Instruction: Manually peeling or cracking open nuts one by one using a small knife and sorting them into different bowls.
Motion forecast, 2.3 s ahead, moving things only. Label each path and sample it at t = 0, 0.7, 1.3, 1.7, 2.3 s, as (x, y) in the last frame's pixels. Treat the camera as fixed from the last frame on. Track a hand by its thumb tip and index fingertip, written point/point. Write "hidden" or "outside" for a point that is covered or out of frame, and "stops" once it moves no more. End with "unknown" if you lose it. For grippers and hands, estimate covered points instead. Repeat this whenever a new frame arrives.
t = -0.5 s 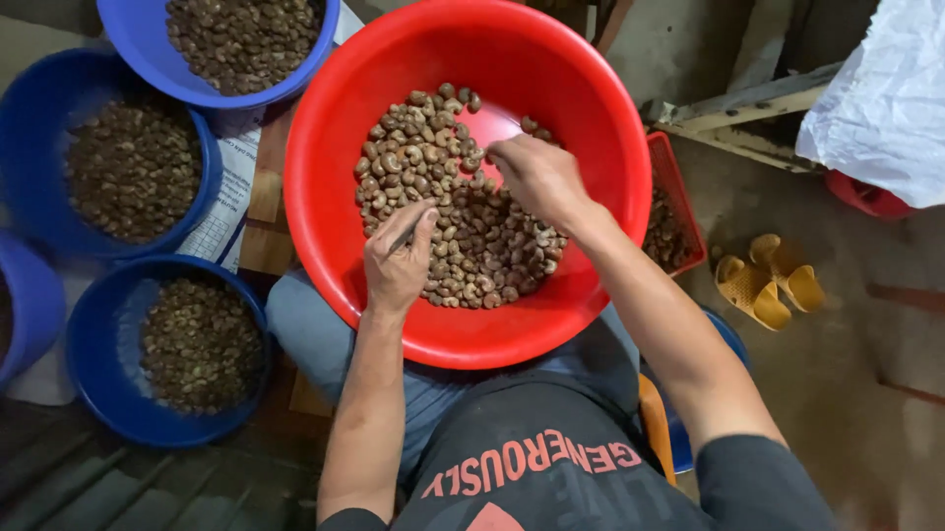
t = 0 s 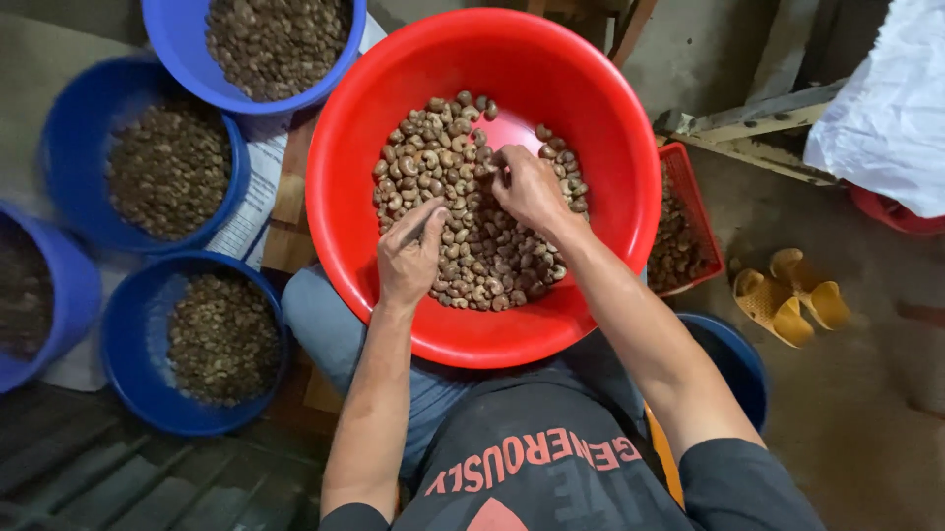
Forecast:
small dark knife: (415, 232) (461, 271) (474, 274) stops
brown cashew nut: hidden (504, 241) (512, 248) (526, 252) (527, 250)
left hand: (442, 214)/(443, 204) (486, 250)/(494, 231) (502, 265)/(514, 249) stops
right hand: (499, 178)/(499, 169) (509, 251)/(507, 227) (512, 262)/(511, 235) (517, 271)/(519, 241) (525, 264)/(529, 237)

